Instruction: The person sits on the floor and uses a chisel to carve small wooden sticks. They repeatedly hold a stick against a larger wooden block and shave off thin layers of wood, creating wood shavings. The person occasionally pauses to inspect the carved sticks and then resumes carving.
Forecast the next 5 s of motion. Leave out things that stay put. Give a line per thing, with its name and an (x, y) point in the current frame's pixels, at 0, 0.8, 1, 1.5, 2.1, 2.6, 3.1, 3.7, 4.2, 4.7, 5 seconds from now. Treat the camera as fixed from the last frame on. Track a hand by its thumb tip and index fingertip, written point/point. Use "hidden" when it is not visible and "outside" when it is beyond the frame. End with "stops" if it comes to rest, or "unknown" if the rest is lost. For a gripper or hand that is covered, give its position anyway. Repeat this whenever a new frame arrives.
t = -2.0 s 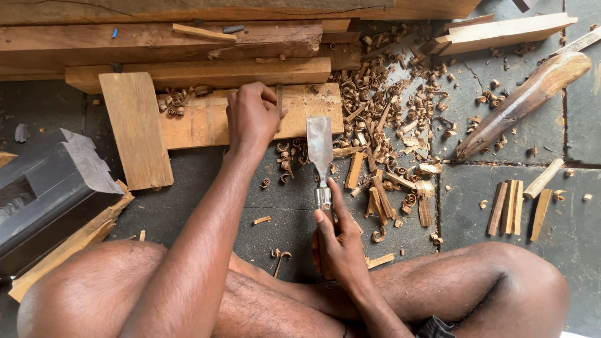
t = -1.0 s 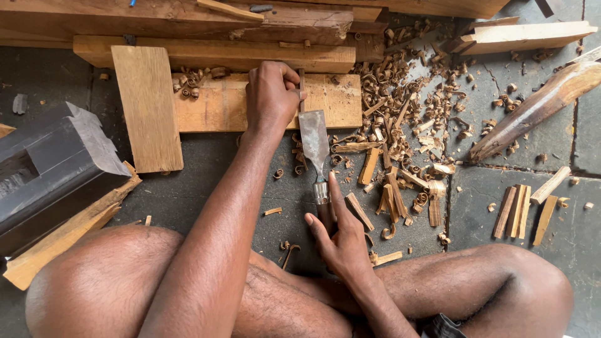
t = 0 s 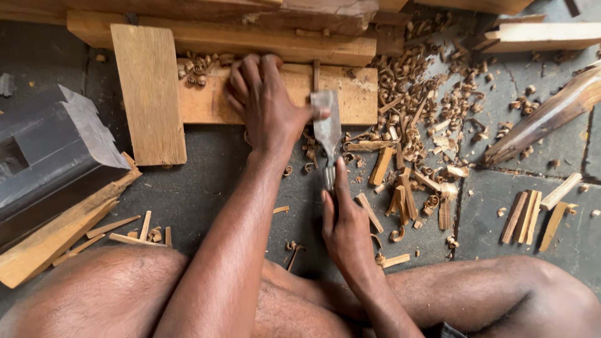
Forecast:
wide chisel with wooden handle: (331, 173) (359, 190) (352, 189) (331, 190) (335, 181) (326, 148) (360, 163) (339, 184) (328, 188) (329, 171) (323, 142)
small wooden stick: (316, 81) (316, 81) (312, 90) (308, 88) (316, 87) (313, 85) (310, 83) (306, 95) (312, 87) stops
left hand: (326, 112)/(271, 65) (308, 87)/(292, 82) (315, 86)/(302, 78) (314, 85)/(303, 77) (332, 126)/(285, 75) (325, 83)/(286, 73) (316, 86)/(289, 65) (307, 85)/(303, 82) (318, 90)/(297, 72) (329, 121)/(283, 69) (322, 92)/(283, 70)
right hand: (325, 194)/(344, 155) (354, 212)/(373, 173) (347, 214)/(365, 178) (325, 213)/(342, 175) (331, 202)/(345, 166) (320, 164)/(340, 125) (354, 185)/(372, 152) (333, 207)/(351, 169) (324, 209)/(340, 173) (325, 190)/(341, 155) (318, 161)/(338, 127)

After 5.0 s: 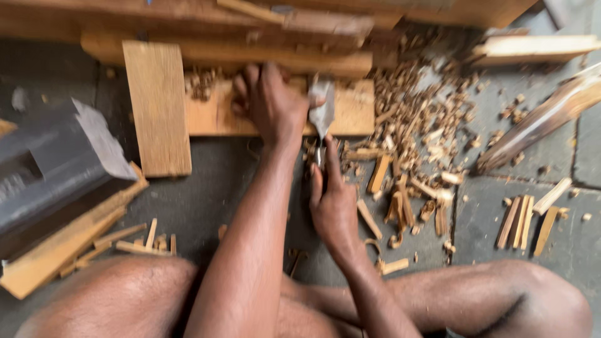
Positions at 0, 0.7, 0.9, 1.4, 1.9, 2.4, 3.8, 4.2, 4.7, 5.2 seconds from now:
wide chisel with wooden handle: (320, 153) (346, 196) (337, 195) (329, 193) (324, 181) (327, 158) (331, 186) (333, 181) (318, 154) (335, 181)
left hand: (319, 106)/(281, 87) (316, 103)/(307, 98) (308, 98)/(303, 97) (305, 96)/(297, 102) (318, 135)/(280, 83) (317, 109)/(280, 87) (318, 103)/(302, 86) (334, 125)/(292, 89) (320, 96)/(293, 92) (307, 99)/(298, 93)
right hand: (316, 172)/(334, 139) (340, 217)/(359, 181) (333, 216)/(350, 182) (327, 214)/(342, 177) (321, 200)/(335, 165) (323, 177)/(337, 143) (332, 207)/(344, 171) (330, 198)/(343, 163) (313, 169)/(330, 137) (331, 202)/(353, 165)

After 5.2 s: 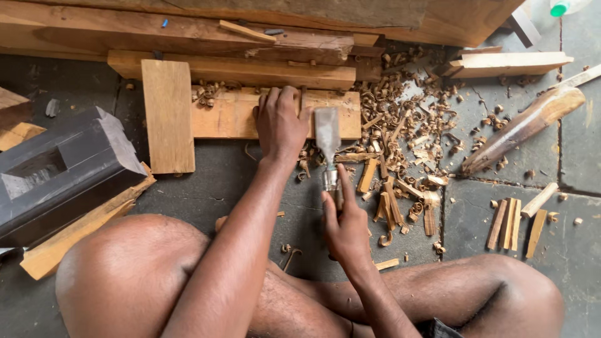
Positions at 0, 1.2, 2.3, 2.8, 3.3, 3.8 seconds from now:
small wooden stick: (302, 105) (373, 194) (385, 201) (380, 198) (359, 152) (317, 119)
left hand: (304, 105)/(296, 100) (366, 201)/(372, 168) (373, 207)/(379, 201) (378, 215)/(372, 203) (358, 157)/(358, 150) (318, 128)/(308, 119)
right hand: (323, 194)/(344, 161) (382, 210)/(372, 204) (414, 184)/(398, 183) (392, 192)/(388, 179) (391, 189)/(386, 174) (305, 233)/(338, 191)

